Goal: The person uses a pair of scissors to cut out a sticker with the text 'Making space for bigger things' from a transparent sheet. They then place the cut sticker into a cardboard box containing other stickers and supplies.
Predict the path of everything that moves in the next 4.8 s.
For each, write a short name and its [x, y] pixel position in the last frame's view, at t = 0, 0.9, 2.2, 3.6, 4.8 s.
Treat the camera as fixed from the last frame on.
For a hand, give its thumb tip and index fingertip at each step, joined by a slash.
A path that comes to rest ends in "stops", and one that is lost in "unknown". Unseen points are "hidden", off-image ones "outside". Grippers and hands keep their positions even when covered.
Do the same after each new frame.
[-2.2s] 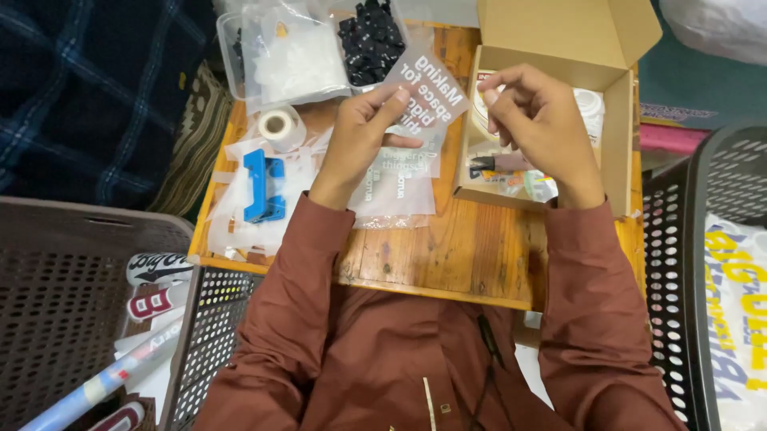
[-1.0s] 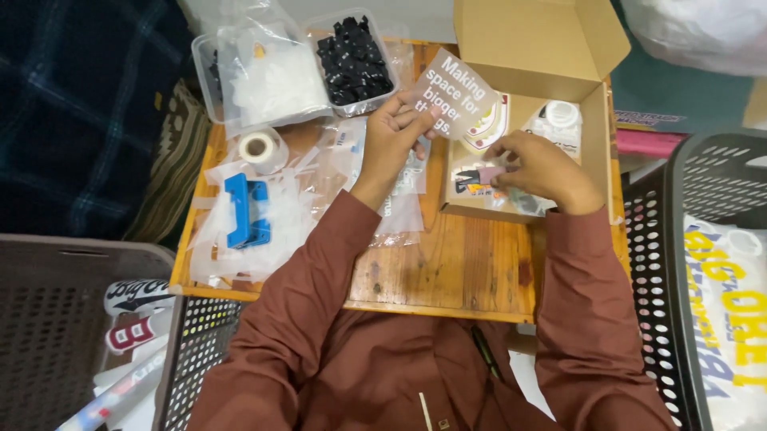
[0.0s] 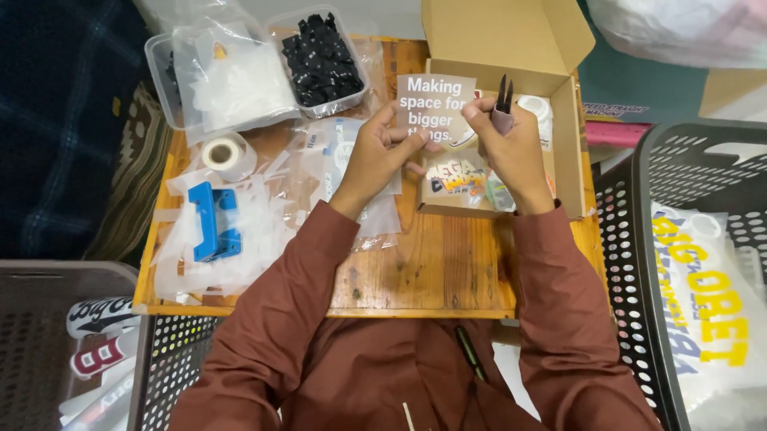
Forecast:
translucent 'Making space for bigger things' sticker: [434, 109] [413, 114] [393, 94] [402, 102] [400, 101]
pink-handled snip scissors: [502, 116] [479, 123] [426, 145] stops
left hand: [428, 132]/[425, 105] [419, 124]/[410, 97] [404, 109]/[382, 87] [411, 117]/[392, 94] [410, 117]/[389, 91]
right hand: [467, 107]/[468, 107] [494, 98]/[458, 100] [438, 132]/[415, 145] stops

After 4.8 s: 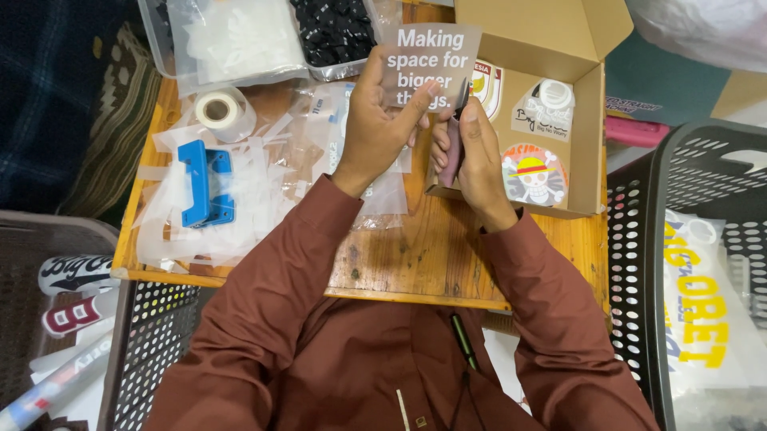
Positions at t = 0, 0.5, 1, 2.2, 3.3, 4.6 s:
translucent 'Making space for bigger things' sticker: [428, 68] [429, 70] [429, 69] [436, 78] [440, 84] [424, 73]
left hand: [437, 88]/[416, 56] [437, 90]/[415, 59] [438, 90]/[416, 59] [444, 98]/[422, 59] [447, 107]/[409, 48] [436, 89]/[418, 71]
right hand: [470, 108]/[440, 122] [471, 109]/[442, 123] [469, 109]/[448, 129] [478, 105]/[459, 128] [484, 101]/[461, 122] [479, 102]/[470, 126]

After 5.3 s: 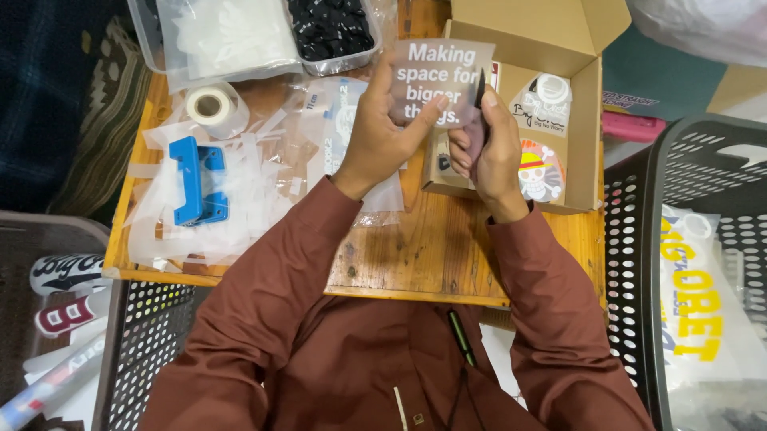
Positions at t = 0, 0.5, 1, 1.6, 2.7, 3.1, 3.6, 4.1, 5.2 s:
translucent 'Making space for bigger things' sticker: [437, 83] [443, 91] [445, 93] [446, 96] [451, 103] [450, 103] [450, 103] [491, 167] [368, 189]
pink-handled snip scissors: [476, 117] [480, 108] [481, 109] [485, 108] [491, 108] [490, 109] [492, 107] [455, 103] [330, 128]
left hand: [446, 102]/[426, 61] [453, 110]/[432, 63] [454, 113]/[437, 60] [457, 114]/[444, 64] [461, 122]/[450, 71] [462, 121]/[448, 72] [460, 121]/[446, 71] [484, 193]/[488, 132] [376, 216]/[360, 149]
right hand: [487, 93]/[455, 106] [493, 92]/[465, 105] [493, 94]/[466, 110] [496, 92]/[467, 105] [504, 88]/[472, 103] [501, 88]/[471, 102] [504, 84]/[478, 111] [441, 87]/[429, 108] [308, 148]/[303, 119]

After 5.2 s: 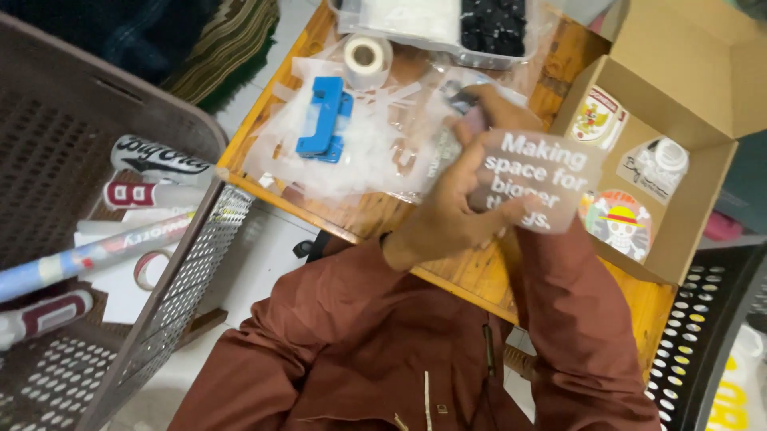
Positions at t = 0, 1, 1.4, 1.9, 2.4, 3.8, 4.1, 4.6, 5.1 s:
translucent 'Making space for bigger things' sticker: [535, 182] [615, 97] [610, 93] [613, 99] [613, 100] [619, 115] [635, 113] [641, 103] [631, 114]
pink-handled snip scissors: [472, 115] [671, 131] [658, 137] [680, 131] [663, 142] [677, 145] [704, 145] [717, 135] [711, 139]
left hand: [539, 208]/[536, 143] [599, 106]/[597, 92] [596, 95]/[587, 81] [594, 100]/[589, 84] [593, 66]/[604, 80] [594, 100]/[592, 94] [660, 117]/[665, 125] [698, 346]/[701, 371] unknown
right hand: [444, 125]/[449, 97] [645, 116]/[644, 128] [633, 122]/[635, 135] [680, 115]/[639, 128] [631, 125]/[631, 137] [655, 120]/[652, 118] [681, 118]/[679, 115] [687, 106]/[686, 113] [688, 111]/[683, 118]

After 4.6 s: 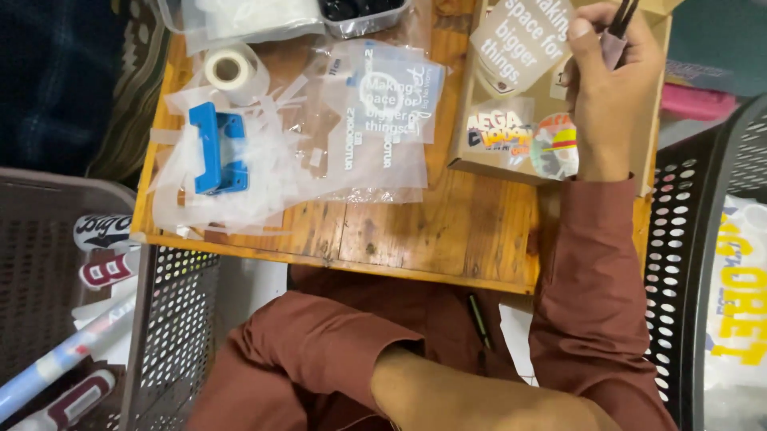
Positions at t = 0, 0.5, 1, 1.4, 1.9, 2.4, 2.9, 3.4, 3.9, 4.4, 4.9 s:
translucent 'Making space for bigger things' sticker: [525, 32] [516, 50] [524, 43] [520, 44] [505, 67] [495, 91] [579, 47] [632, 40] [562, 61] [496, 84] [420, 95]
pink-handled snip scissors: [614, 42] [607, 49] [607, 51] [607, 54] [582, 59] [559, 69] [668, 38] [708, 38] [634, 51] [561, 53] [465, 51]
translucent 'Making space for bigger things' sticker with small icon: [389, 104] [389, 104] [387, 110] [380, 100] [384, 51] [384, 35] [386, 16] [392, 17] [382, 16] [375, 16] [368, 12]
right hand: [571, 20]/[576, 27] [571, 27]/[573, 35] [571, 32]/[575, 32] [569, 33]/[573, 34] [544, 54]/[546, 52] [527, 65]/[524, 67] [620, 24]/[631, 33] [671, 20]/[678, 41] [593, 40]/[593, 40] [525, 53]/[525, 56] [442, 61]/[447, 60]

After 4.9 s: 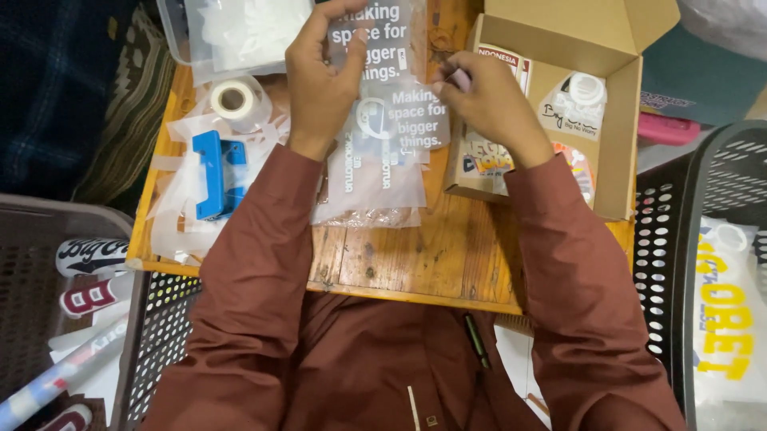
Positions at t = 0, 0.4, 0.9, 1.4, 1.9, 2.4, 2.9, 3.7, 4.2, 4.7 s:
translucent 'Making space for bigger things' sticker: [417, 119] [397, 138] [397, 138] [397, 138] [397, 138] [388, 140] [386, 139] [390, 143] [532, 99] [620, 107]
pink-handled snip scissors: [458, 78] [455, 77] [514, 85] [522, 91] [483, 128] [410, 120] [412, 119] [427, 113] [594, 91] [669, 110]
translucent 'Making space for bigger things' sticker with small icon: [370, 42] [384, 53] [441, 95] [429, 61] [380, 25] [356, 31] [360, 34] [360, 28] [371, 35] [372, 34]
left hand: [361, 28]/[364, 6] [384, 45]/[377, 8] [442, 92]/[435, 28] [425, 77]/[423, 51] [378, 36]/[379, 29] [353, 28]/[352, 20] [357, 33]/[349, 7] [356, 32]/[358, 22] [366, 38]/[347, 16] [377, 38]/[368, 32]
right hand: [436, 87]/[441, 85] [443, 82]/[442, 84] [474, 83]/[478, 83] [489, 85]/[491, 99] [452, 131]/[484, 138] [409, 149]/[416, 122] [409, 147]/[408, 111] [411, 152]/[415, 117] [555, 94]/[571, 93] [646, 104]/[651, 95]

